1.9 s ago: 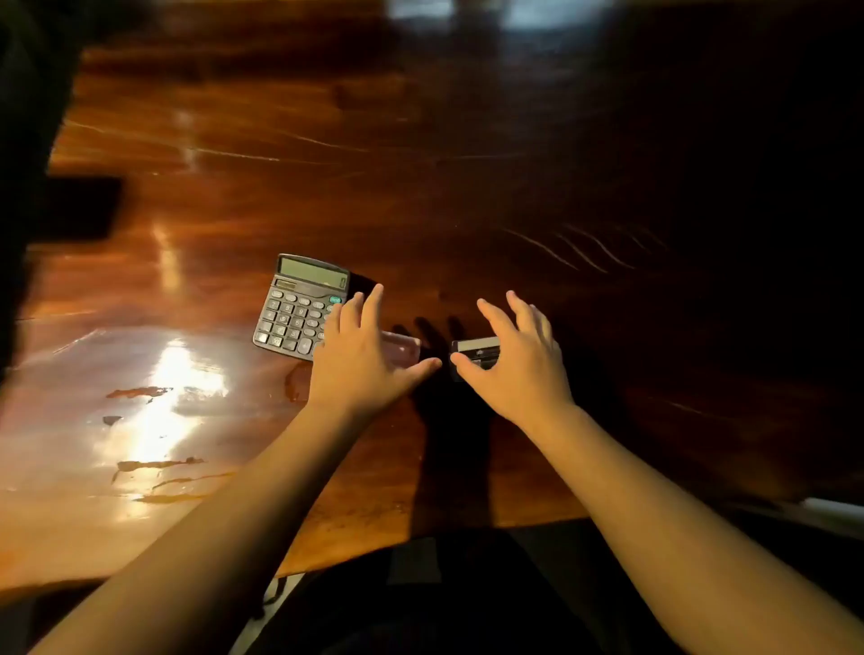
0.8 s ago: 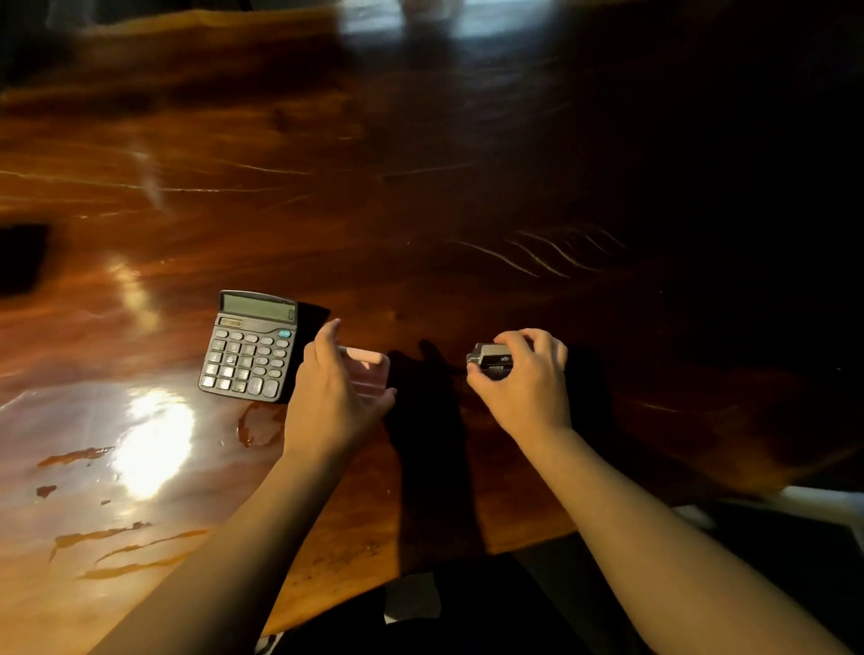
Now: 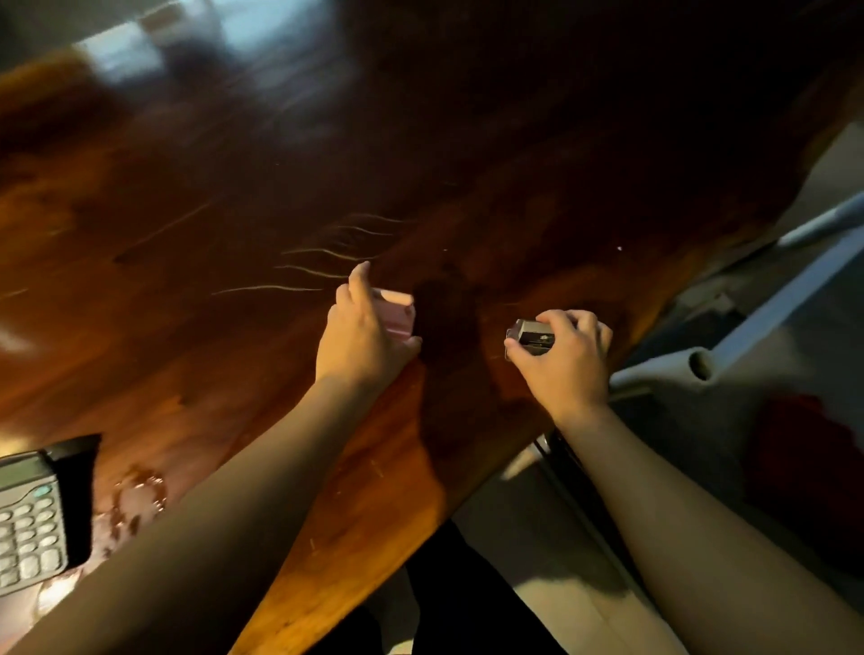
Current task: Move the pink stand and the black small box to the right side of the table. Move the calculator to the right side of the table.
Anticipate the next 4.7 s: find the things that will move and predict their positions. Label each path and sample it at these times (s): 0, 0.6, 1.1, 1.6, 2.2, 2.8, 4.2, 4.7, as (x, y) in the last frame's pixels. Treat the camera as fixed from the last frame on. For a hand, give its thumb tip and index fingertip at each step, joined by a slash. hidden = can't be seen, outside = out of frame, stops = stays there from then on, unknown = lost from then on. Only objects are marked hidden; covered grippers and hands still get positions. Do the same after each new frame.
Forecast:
black desk calculator: (22, 524) (22, 524) (22, 524) (22, 524) (22, 524) (17, 496) (386, 298) (389, 297)
pink chair-shaped stand: (393, 312) (484, 310) (469, 316) stops
small black and clear box: (533, 336) (553, 343) (557, 349) stops
left hand: (420, 343)/(370, 262) (501, 337)/(472, 257) (502, 331)/(421, 261) (260, 390)/(180, 361) (30, 534)/outside (61, 535)/outside (425, 345)/(357, 271) (423, 344)/(358, 274)
right hand: (510, 341)/(538, 318) (532, 347)/(558, 330) (529, 339)/(566, 309) (344, 371)/(357, 319) (107, 522)/(85, 463) (153, 533)/(147, 483) (427, 432)/(449, 363) (429, 428)/(448, 366)

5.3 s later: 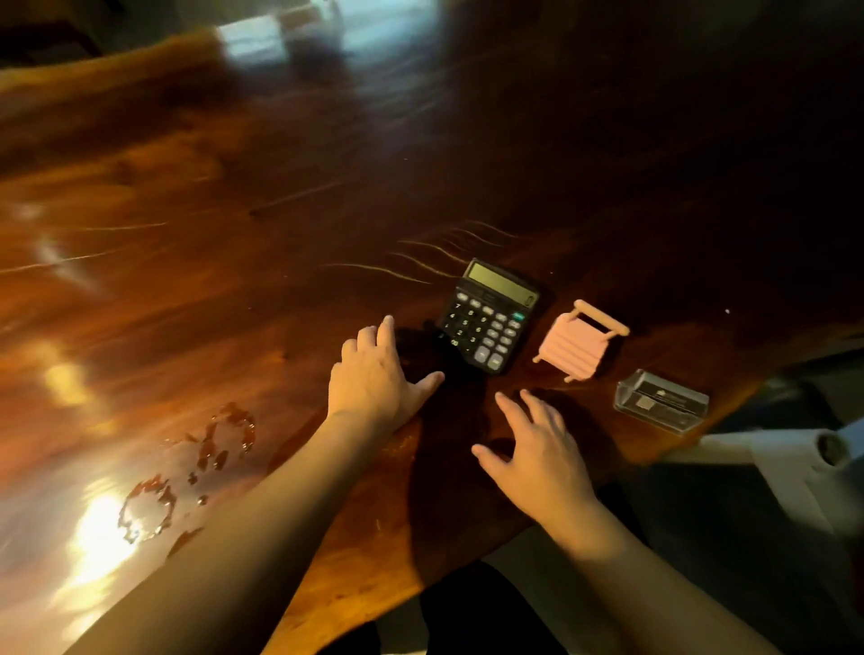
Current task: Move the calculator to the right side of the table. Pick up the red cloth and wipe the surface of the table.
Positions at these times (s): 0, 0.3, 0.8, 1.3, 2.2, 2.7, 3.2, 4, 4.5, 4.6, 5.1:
red cloth: outside outside outside outside outside outside (631, 550) (329, 459) (346, 396) stops
left hand: (443, 372)/(386, 314) (397, 418)/(359, 357) (538, 554)/(522, 438) outside outside outside (605, 548)/(591, 497) (259, 485)/(237, 424) (226, 555)/(129, 515) (204, 599)/(80, 566) outside/(64, 596)
right hand: (476, 444)/(498, 388) (454, 484)/(483, 417) (631, 643)/(704, 551) outside outside outside (704, 560)/(695, 506) (333, 440)/(319, 424) (311, 432)/(309, 381) (307, 427)/(309, 377) (290, 427)/(299, 372)

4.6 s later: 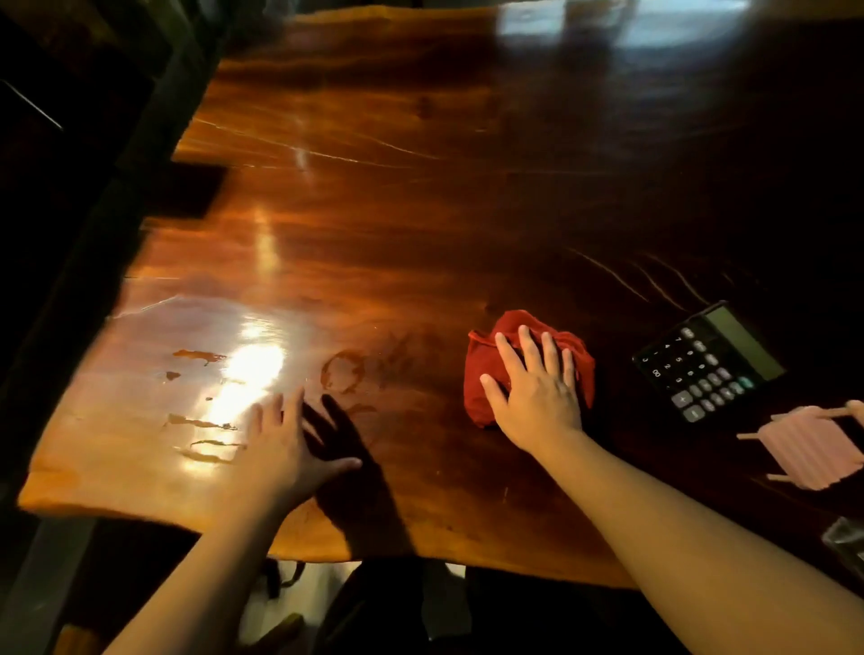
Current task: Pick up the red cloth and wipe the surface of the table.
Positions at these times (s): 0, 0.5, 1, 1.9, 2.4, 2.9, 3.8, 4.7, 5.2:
red cloth: (527, 367) (522, 365) (411, 367) (469, 429) (566, 450) (457, 437) (448, 472) (457, 459) (423, 479)
left hand: (363, 460)/(296, 385) (314, 504)/(274, 399) (286, 483)/(268, 405) (357, 502)/(350, 407) (354, 494)/(359, 422) (304, 523)/(302, 453) (384, 534)/(348, 409) (352, 555)/(308, 427) (357, 549)/(318, 419)
right hand: (487, 375)/(503, 335) (471, 368)/(494, 327) (355, 376)/(373, 332) (422, 449)/(427, 397) (510, 451)/(530, 403) (395, 452)/(410, 400) (401, 498)/(402, 440) (385, 476)/(401, 421) (376, 519)/(366, 467)

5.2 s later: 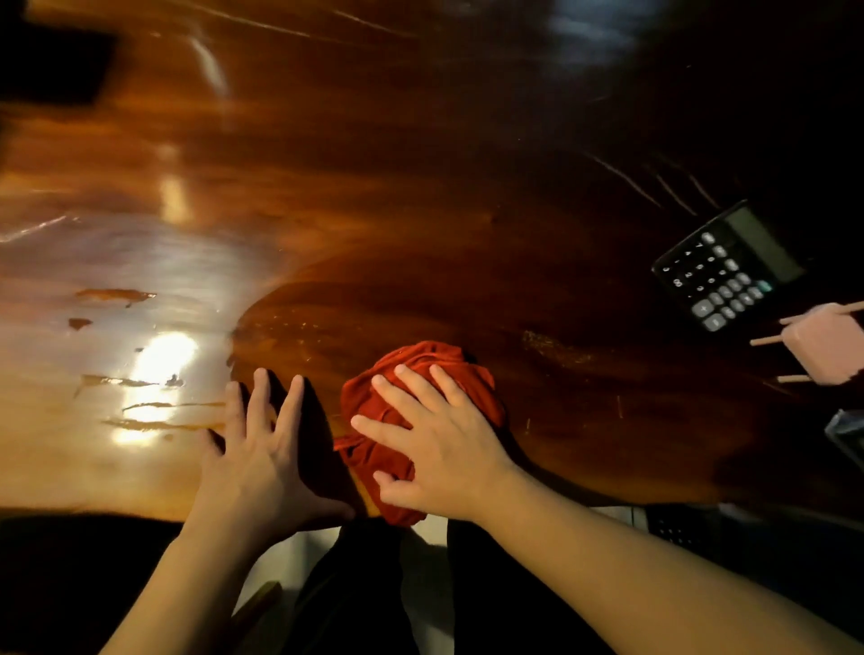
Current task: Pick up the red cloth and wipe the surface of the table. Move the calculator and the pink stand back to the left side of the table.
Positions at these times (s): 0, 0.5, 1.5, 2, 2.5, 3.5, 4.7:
black desk calculator: (726, 266) (726, 266) (726, 266) (726, 266) (729, 264) (510, 163) (295, 187)
pink chair-shaped stand: (825, 344) (825, 344) (825, 344) (825, 344) (785, 336) (638, 228) (385, 186)
red cloth: (419, 425) (519, 410) stops
left hand: (363, 512)/(290, 369) (415, 486)/(363, 344) (618, 359)/(571, 250) (773, 320)/(715, 210) (739, 336)/(713, 217) (556, 226)/(467, 128) (358, 221)/(259, 186)
right hand: (380, 475)/(358, 419) (469, 428)/(467, 371) (735, 393)/(785, 331) (807, 370)/outside (787, 372)/outside (634, 263)/(699, 147) (389, 230)/(363, 93)

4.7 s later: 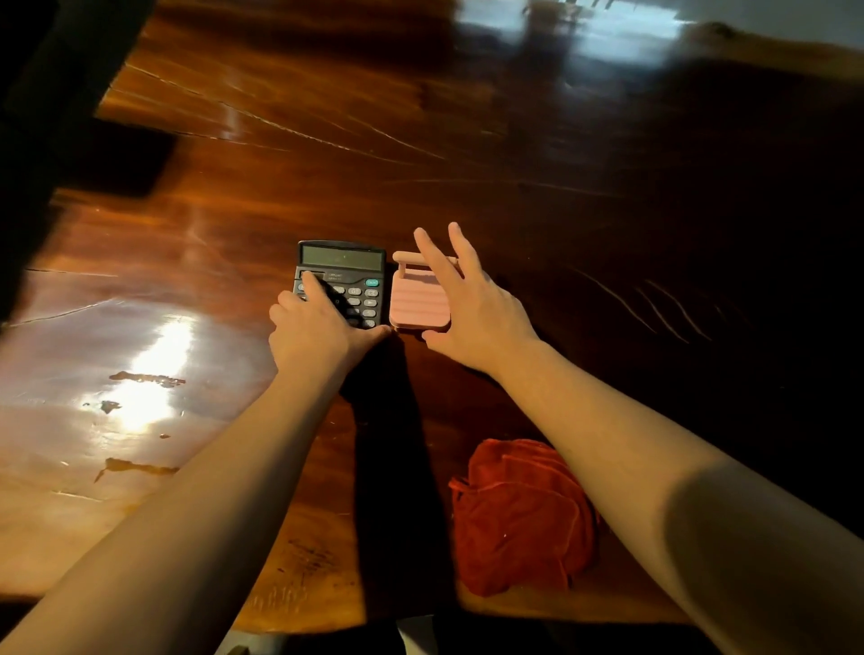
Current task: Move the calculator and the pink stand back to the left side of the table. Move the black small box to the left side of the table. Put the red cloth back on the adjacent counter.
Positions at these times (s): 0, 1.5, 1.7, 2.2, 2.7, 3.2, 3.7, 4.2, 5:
small black and clear box: hidden (838, 570) (840, 569) (797, 497) (619, 351) (491, 314) (480, 317) (496, 318) (496, 318)
left hand: (395, 326)/(308, 283) (714, 545)/(712, 455) (717, 541)/(711, 453) (664, 495)/(645, 408) (513, 444)/(474, 369) (428, 453)/(388, 389) (426, 454)/(385, 392) (466, 460)/(422, 394) (500, 494)/(487, 480)
right hand: (424, 340)/(420, 232) (851, 599)/outside (853, 594)/outside (809, 518)/(824, 485) (625, 368)/(629, 333) (499, 326)/(492, 289) (491, 331)/(484, 284) (560, 370)/(577, 308) (558, 506)/(565, 481)

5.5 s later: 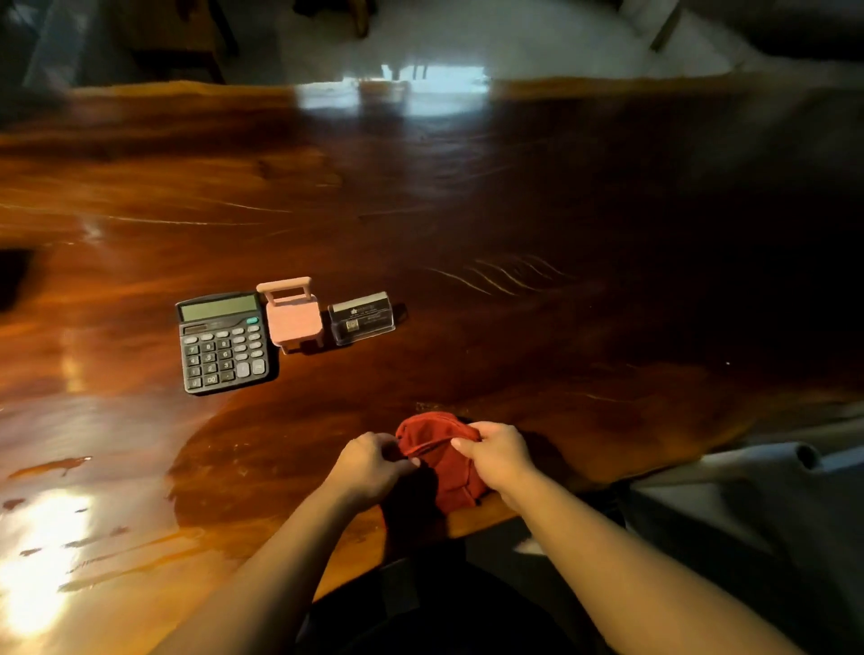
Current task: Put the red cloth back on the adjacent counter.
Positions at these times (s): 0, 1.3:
red cloth: (435, 462) outside
left hand: (417, 458)/(408, 459) outside
right hand: (452, 443)/(456, 434) outside

